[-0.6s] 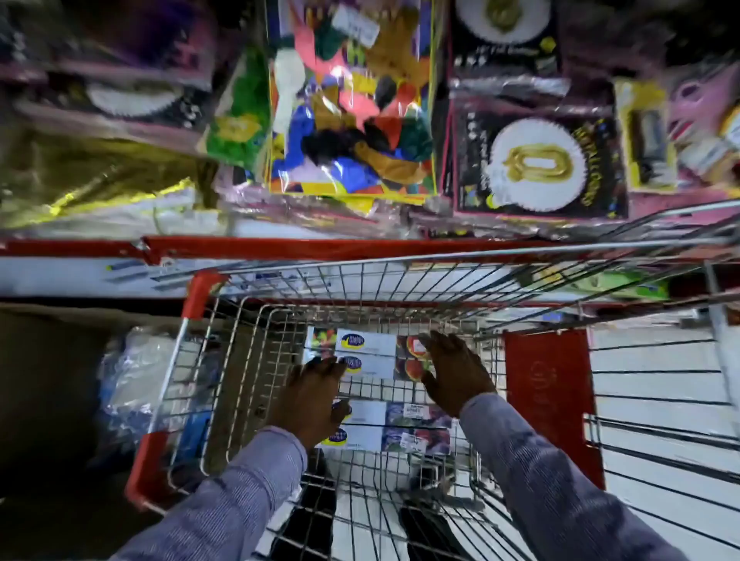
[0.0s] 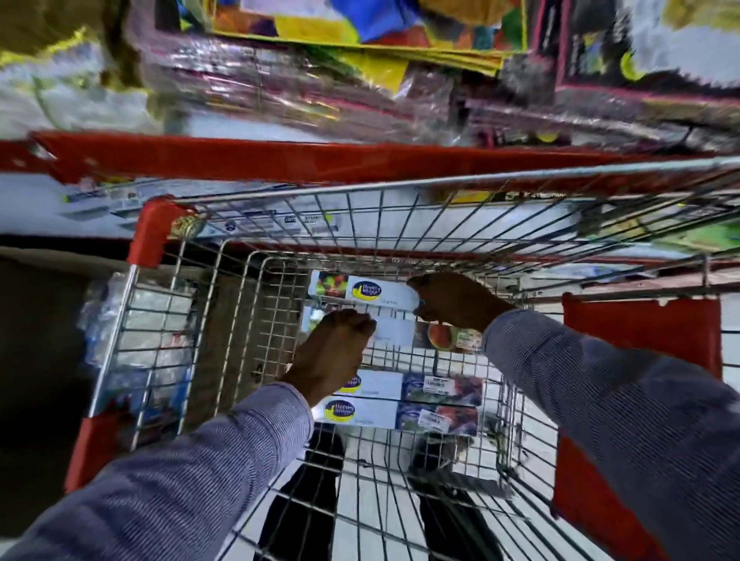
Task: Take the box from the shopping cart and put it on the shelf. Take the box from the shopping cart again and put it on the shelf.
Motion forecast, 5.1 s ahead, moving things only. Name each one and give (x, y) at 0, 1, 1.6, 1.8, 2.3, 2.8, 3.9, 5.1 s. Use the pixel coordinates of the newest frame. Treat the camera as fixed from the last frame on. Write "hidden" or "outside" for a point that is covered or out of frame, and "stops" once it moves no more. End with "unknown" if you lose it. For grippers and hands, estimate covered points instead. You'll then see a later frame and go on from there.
white and purple wrap box: (397, 386) (397, 386) (397, 386) (397, 386) (397, 386) (397, 386) (397, 386) (386, 348)

